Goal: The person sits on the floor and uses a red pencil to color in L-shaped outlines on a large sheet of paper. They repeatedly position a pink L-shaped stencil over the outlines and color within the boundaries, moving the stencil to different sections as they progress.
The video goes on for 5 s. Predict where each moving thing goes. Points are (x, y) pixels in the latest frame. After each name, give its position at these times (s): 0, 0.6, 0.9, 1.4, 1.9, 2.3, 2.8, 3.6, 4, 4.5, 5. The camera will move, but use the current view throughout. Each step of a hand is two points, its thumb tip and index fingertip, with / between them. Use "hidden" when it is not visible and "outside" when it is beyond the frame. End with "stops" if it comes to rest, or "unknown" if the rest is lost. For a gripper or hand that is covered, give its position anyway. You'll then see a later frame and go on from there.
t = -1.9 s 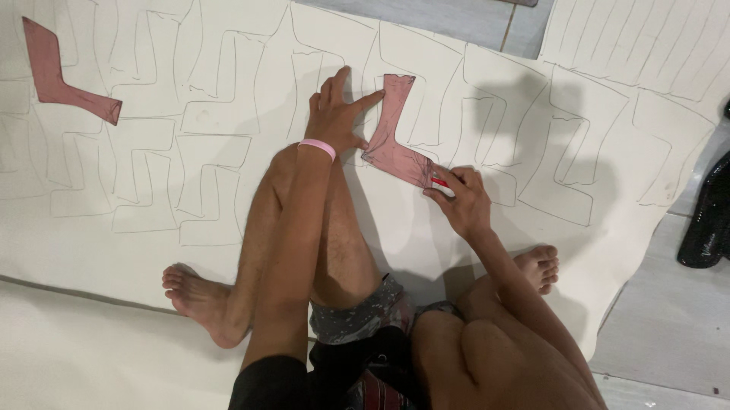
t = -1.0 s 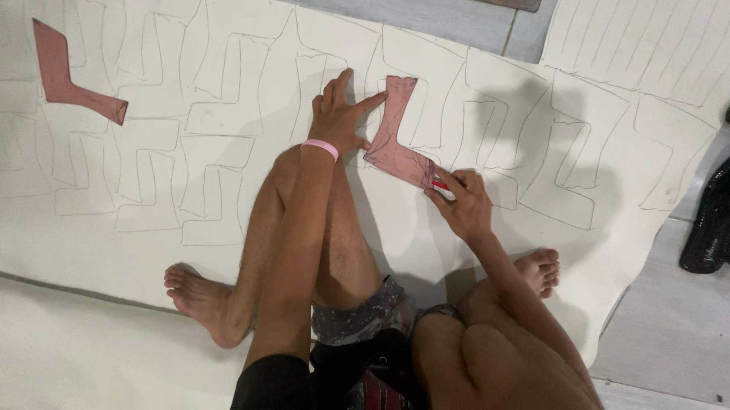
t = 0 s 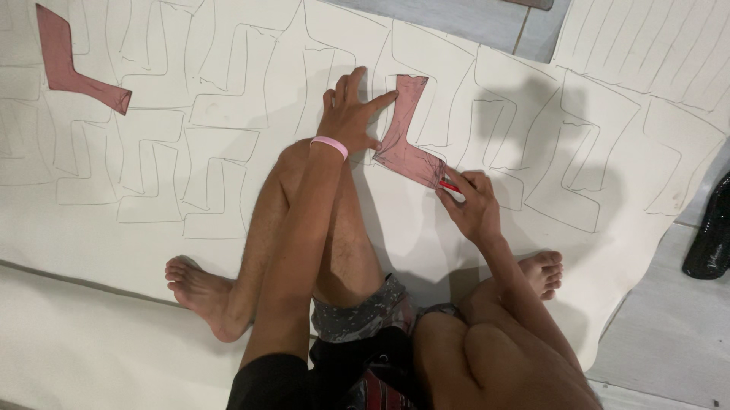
pink L-shaped stencil: (396, 146) (397, 146) (397, 146) (396, 148) (396, 148) (396, 147) (396, 147) (450, 165) (453, 172) (461, 168) (465, 168)
red pencil: (451, 187) (452, 189) (455, 190) (471, 188) (472, 186) (471, 187) (471, 186) (509, 208) (496, 207) (511, 206) (518, 209)
left hand: (374, 152)/(394, 95) (376, 152)/(396, 96) (375, 152)/(396, 96) (377, 152)/(396, 97) (375, 152)/(395, 96) (375, 152)/(394, 97) (376, 153)/(395, 97) (456, 181)/(469, 121) (430, 178)/(455, 125) (438, 178)/(463, 132) (446, 177)/(467, 132)
right hand: (440, 193)/(447, 170) (439, 195)/(449, 170) (440, 200)/(455, 176) (453, 201)/(470, 183) (453, 199)/(470, 183) (452, 198)/(469, 182) (452, 198)/(468, 182) (485, 219)/(510, 198) (472, 218)/(495, 195) (487, 211)/(512, 196) (499, 215)/(517, 197)

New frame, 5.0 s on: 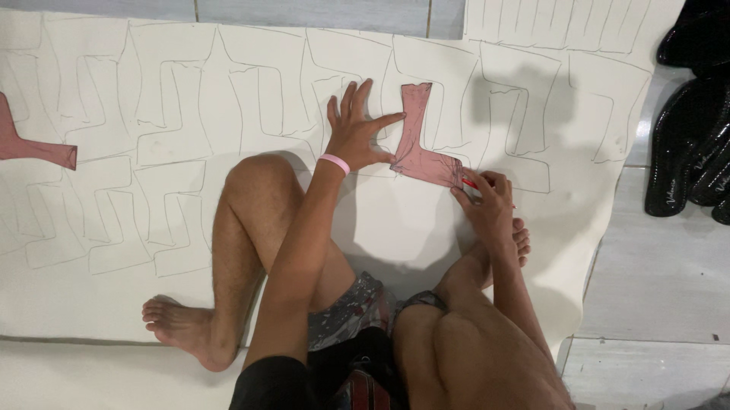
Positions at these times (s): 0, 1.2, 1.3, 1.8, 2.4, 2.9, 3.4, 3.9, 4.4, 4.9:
pink L-shaped stencil: (409, 154) (414, 157) (415, 157) (415, 156) (439, 162) (543, 167) (551, 174) (555, 177) (539, 127) (575, 176)
red pencil: (470, 182) (474, 186) (478, 185) (477, 186) (499, 191) (597, 206) (595, 219) (591, 224) (601, 217) (611, 211)
left hand: (393, 165)/(402, 119) (400, 162)/(407, 122) (400, 160)/(407, 121) (402, 160)/(408, 122) (426, 169)/(434, 129) (528, 173)/(548, 130) (538, 179)/(563, 131) (543, 181)/(580, 135) (537, 157)/(523, 128) (575, 194)/(553, 188)
right hand: (454, 192)/(466, 171) (460, 195)/(471, 176) (461, 194)/(473, 178) (465, 194)/(472, 178) (489, 198)/(496, 183) (583, 204)/(596, 194) (582, 214)/(600, 204) (581, 220)/(600, 209) (588, 215)/(606, 204) (594, 212)/(612, 200)

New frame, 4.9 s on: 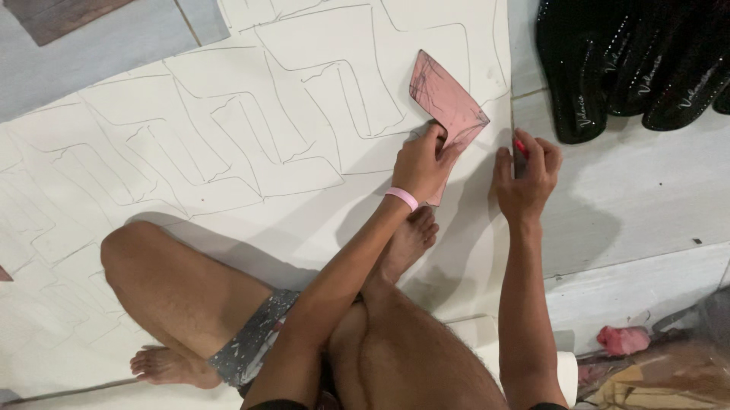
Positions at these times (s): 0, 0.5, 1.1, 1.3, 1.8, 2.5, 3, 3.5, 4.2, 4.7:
pink L-shaped stencil: (462, 122) (467, 114) (398, 165) (282, 202) (203, 217) (157, 302) (137, 336) (144, 304) (134, 309) (134, 309)
red pencil: (521, 147) (506, 144) (510, 148) (460, 171) (410, 197) (380, 307) (308, 355) (276, 314) (241, 269) (229, 267)
left hand: (465, 147)/(443, 143) (466, 158)/(449, 126) (380, 170)/(383, 159) (282, 178)/(282, 188) (270, 227)/(257, 203) (218, 302)/(197, 282) (183, 311)/(152, 313) (219, 313)/(182, 284) (180, 314)/(156, 302) (153, 316)/(137, 308)
right hand: (504, 151)/(518, 133) (491, 152)/(503, 131) (493, 153)/(506, 133) (449, 177)/(453, 163) (410, 193)/(402, 186) (378, 330)/(387, 322) (293, 349)/(300, 339) (280, 330)/(285, 318) (251, 291)/(249, 277) (224, 281)/(218, 265)

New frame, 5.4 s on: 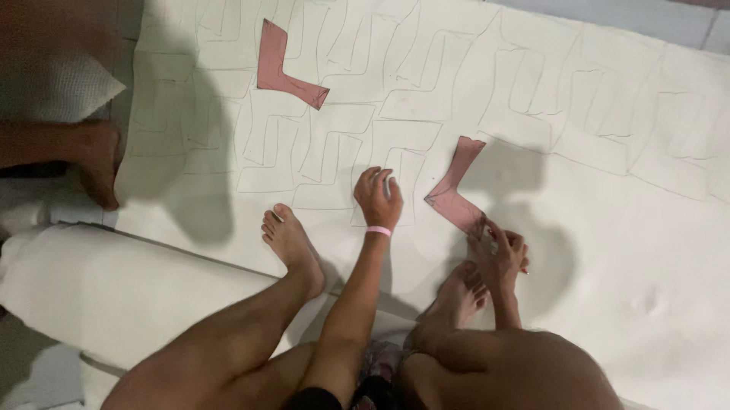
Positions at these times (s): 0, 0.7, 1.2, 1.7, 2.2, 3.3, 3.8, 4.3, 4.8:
pink L-shaped stencil: (444, 197) (446, 206) (394, 48) (314, 7) stops
pink L-shaped stencil: (270, 77) (270, 77) (270, 77) (273, 73) (266, 89) (501, 164) (496, 160) stops
red pencil: (494, 233) (500, 268) (478, 260) (480, 256) (483, 254) (513, 212) (503, 212) stops
left hand: (392, 179)/(388, 169) (459, 200)/(443, 167) (388, 56)/(359, 34) (321, 85)/(299, 87) (297, 100)/(279, 99) (461, 199)/(448, 157) (467, 207)/(444, 152) (471, 211)/(445, 150) (472, 211)/(446, 151)
right hand: (472, 242)/(487, 224) (463, 243)/(474, 221) (471, 255)/(485, 239) (477, 254)/(487, 239) (477, 252)/(487, 239) (484, 223)/(504, 195) (476, 232)/(493, 196) stops

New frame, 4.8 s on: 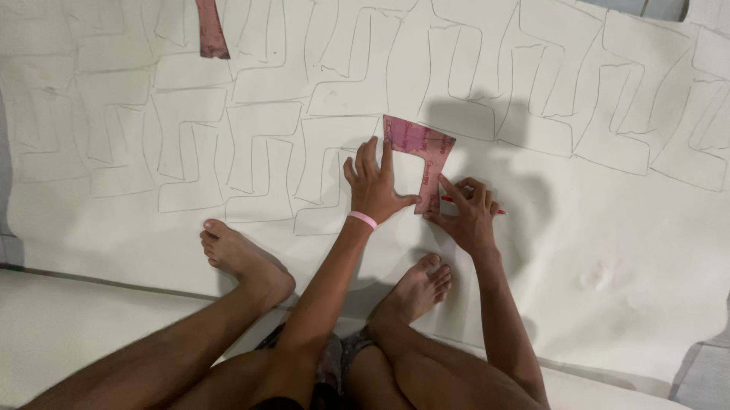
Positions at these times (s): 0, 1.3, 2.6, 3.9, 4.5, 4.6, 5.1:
pink L-shaped stencil: (437, 147) (406, 129) (395, 121) (437, 144) (440, 146) (440, 146) (433, 144)
red pencil: (452, 199) (405, 147) (397, 140) (481, 144) (455, 238) (442, 239) (471, 243)
left hand: (419, 201)/(386, 141) (450, 198)/(458, 168) (448, 197)/(460, 159) (432, 185)/(439, 165) (420, 193)/(434, 173) stops
right hand: (427, 221)/(440, 182) (417, 157)/(411, 152) (403, 146)/(417, 149) (482, 146)/(478, 138) (457, 241)/(449, 228) (440, 245)/(436, 234) (472, 246)/(467, 234)

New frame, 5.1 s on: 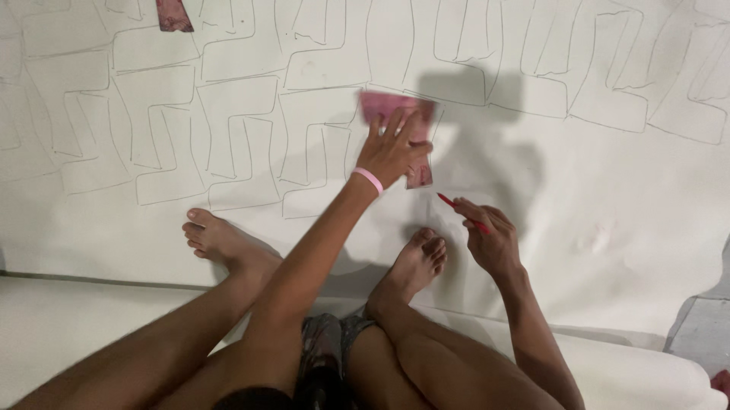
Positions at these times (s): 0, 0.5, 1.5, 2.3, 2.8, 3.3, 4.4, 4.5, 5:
pink L-shaped stencil: (421, 112) (381, 194) (383, 192) (383, 192) (385, 193) (410, 191) (394, 176) (393, 176) (390, 187)
red pencil: (465, 214) (468, 230) (471, 222) (447, 214) (444, 216) (469, 187) (388, 185) (386, 186) (389, 124)
left hand: (409, 161)/(424, 146) (372, 154)/(364, 148) (372, 197)/(375, 164) (371, 194)/(377, 165) (371, 194)/(378, 164) (404, 162)/(389, 133) (400, 192)/(416, 171) (398, 192)/(416, 172) (395, 195)/(414, 179)
right hand: (467, 217)/(461, 205) (466, 228)/(464, 223) (422, 221)/(427, 193) (426, 221)/(430, 193) (425, 219)/(430, 193) (442, 196)/(451, 177) (394, 202)/(386, 193) (392, 205)/(382, 195) (390, 130)/(385, 123)

